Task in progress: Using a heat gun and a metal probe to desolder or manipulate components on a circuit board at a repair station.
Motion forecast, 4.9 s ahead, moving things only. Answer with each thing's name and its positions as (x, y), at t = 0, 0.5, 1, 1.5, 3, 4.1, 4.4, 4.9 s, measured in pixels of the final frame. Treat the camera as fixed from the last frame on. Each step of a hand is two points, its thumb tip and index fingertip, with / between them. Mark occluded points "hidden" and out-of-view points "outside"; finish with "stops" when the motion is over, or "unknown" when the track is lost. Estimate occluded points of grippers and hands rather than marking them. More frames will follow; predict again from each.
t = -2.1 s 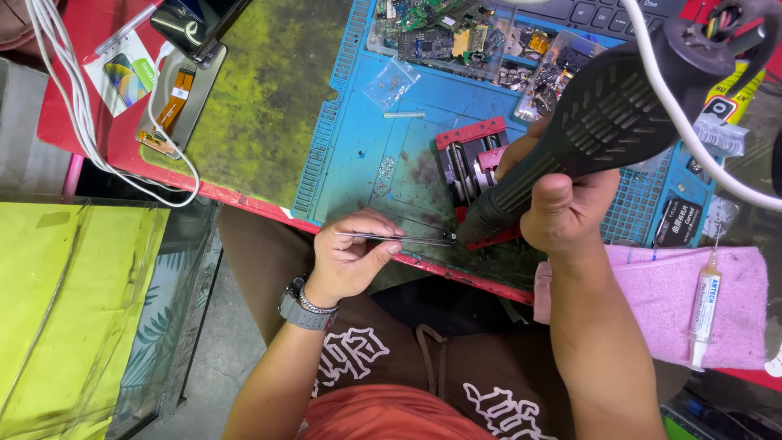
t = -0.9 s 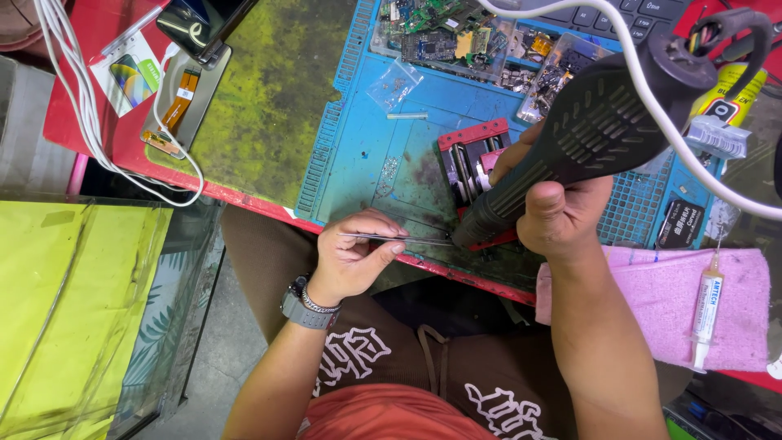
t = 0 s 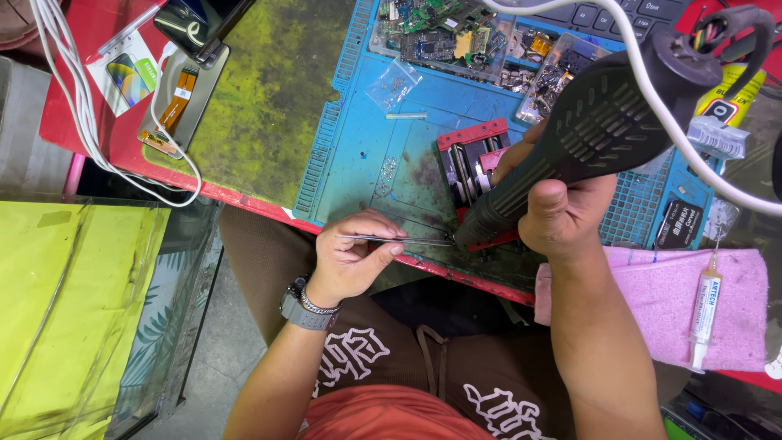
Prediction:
right hand: (548, 183)/(520, 135) (556, 185)/(524, 133) (545, 194)/(518, 137) (548, 195)/(521, 140) stops

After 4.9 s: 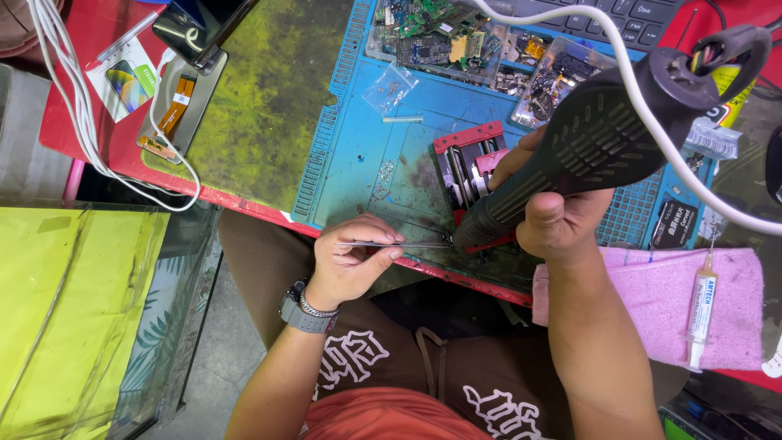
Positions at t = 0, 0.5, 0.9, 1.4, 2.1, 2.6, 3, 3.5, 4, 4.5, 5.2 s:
metal tweezers: (393, 244) (393, 246) (394, 246) (394, 247) (393, 247) (388, 241) (368, 251) (398, 335) (395, 356) (392, 346) (391, 309)
left hand: (403, 249)/(392, 243) (403, 250)/(392, 244) (402, 250)/(392, 245) (402, 252)/(393, 247) (401, 253)/(392, 248) (393, 246)/(385, 239) (371, 253)/(386, 245) (405, 340)/(411, 329) (400, 365)/(406, 351) (402, 350)/(406, 341) (399, 314)/(402, 301)
right hand: (545, 200)/(521, 139) (546, 196)/(520, 139) (545, 196)/(520, 139) (544, 196)/(520, 138) (545, 197)/(519, 139) (559, 194)/(527, 135) (557, 200)/(525, 141) (542, 202)/(524, 154) (541, 197)/(517, 150) (540, 192)/(523, 148) (537, 182)/(536, 141)

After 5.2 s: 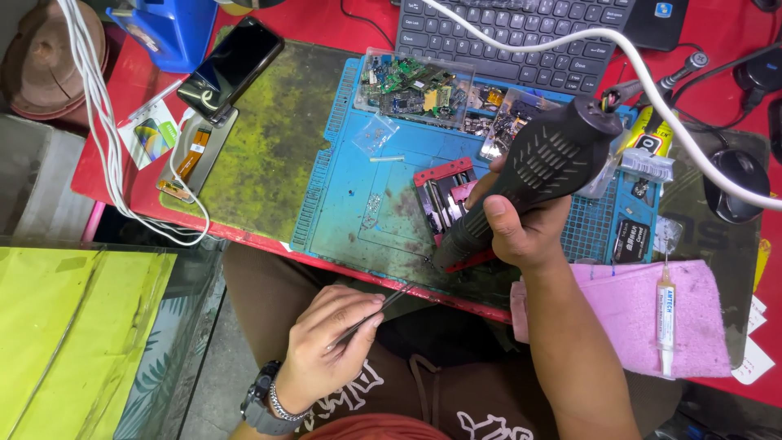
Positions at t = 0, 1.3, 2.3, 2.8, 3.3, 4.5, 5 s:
black heat gun: (535, 169) (544, 171) (544, 175) (554, 170) (556, 169) (583, 166) (582, 167)
metal tweezers: (373, 314) (387, 288) (389, 284) (389, 285) (389, 284) (335, 245) (335, 246)
left hand: (380, 319)/(382, 307) (390, 294)/(388, 285) (392, 288)/(390, 279) (391, 288)/(391, 279) (389, 288)/(389, 279) (332, 255)/(329, 247) (333, 254)/(331, 246)
right hand: (490, 200)/(490, 168) (492, 199)/(500, 168) (487, 199)/(492, 173) (501, 190)/(505, 167) (501, 189)/(508, 165) (537, 174)/(553, 153) (537, 173)/(552, 152)

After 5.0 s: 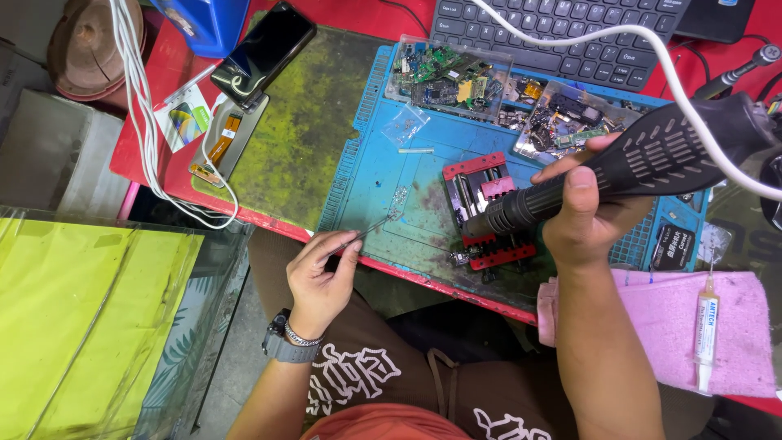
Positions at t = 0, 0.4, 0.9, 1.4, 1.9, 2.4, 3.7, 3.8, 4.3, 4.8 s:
black heat gun: (628, 165) (628, 164) (628, 164) (625, 164) (625, 164) (623, 164) (623, 162) (622, 163) (631, 164) (664, 151)
right hand: (578, 170)/(595, 148) (577, 170)/(596, 149) (577, 169)/(593, 149) (576, 170)/(591, 148) (577, 169)/(591, 148) (575, 171)/(592, 149) (574, 169)/(587, 149) (573, 170)/(586, 149) (584, 169)/(597, 145) (675, 144)/(641, 125)

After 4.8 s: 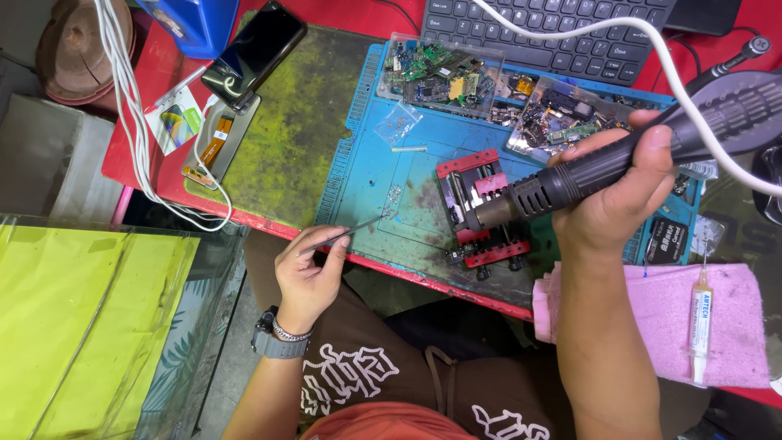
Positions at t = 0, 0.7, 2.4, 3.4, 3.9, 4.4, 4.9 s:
metal tweezers: (346, 232) (351, 239) (361, 195) (348, 198) (387, 258) (390, 257) (395, 258)
left hand: (346, 240)/(344, 232) (349, 248)/(349, 240) (355, 202)/(354, 204) (331, 207)/(331, 205) (371, 252)/(374, 251) (377, 248)/(377, 249) (384, 250)/(384, 250)

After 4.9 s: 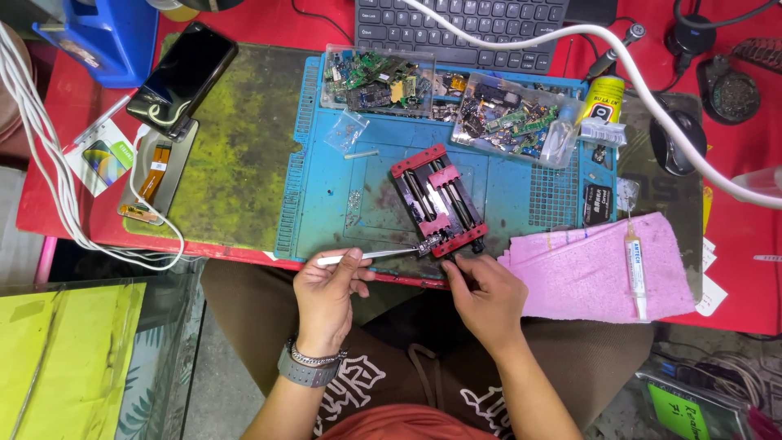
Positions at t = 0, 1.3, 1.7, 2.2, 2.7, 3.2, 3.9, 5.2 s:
metal tweezers: (368, 255) (396, 274) (395, 271) (397, 271) (366, 120) (397, 120) (406, 126) (472, 69)
small circuit board: (429, 244) (429, 244) (434, 241) (437, 239) (397, 90) (414, 97) (416, 103) hidden
left hand: (357, 250)/(356, 250) (380, 298)/(376, 302) (375, 296)/(382, 299) (382, 294)/(375, 297) (362, 132)/(362, 136) (385, 143)/(394, 138) (392, 146)/(400, 144) (471, 56)/(479, 50)
right hand: (446, 264)/(450, 264) (448, 277)/(453, 258) (450, 271)/(457, 256) (450, 272)/(459, 259) (452, 275)/(459, 260) stops

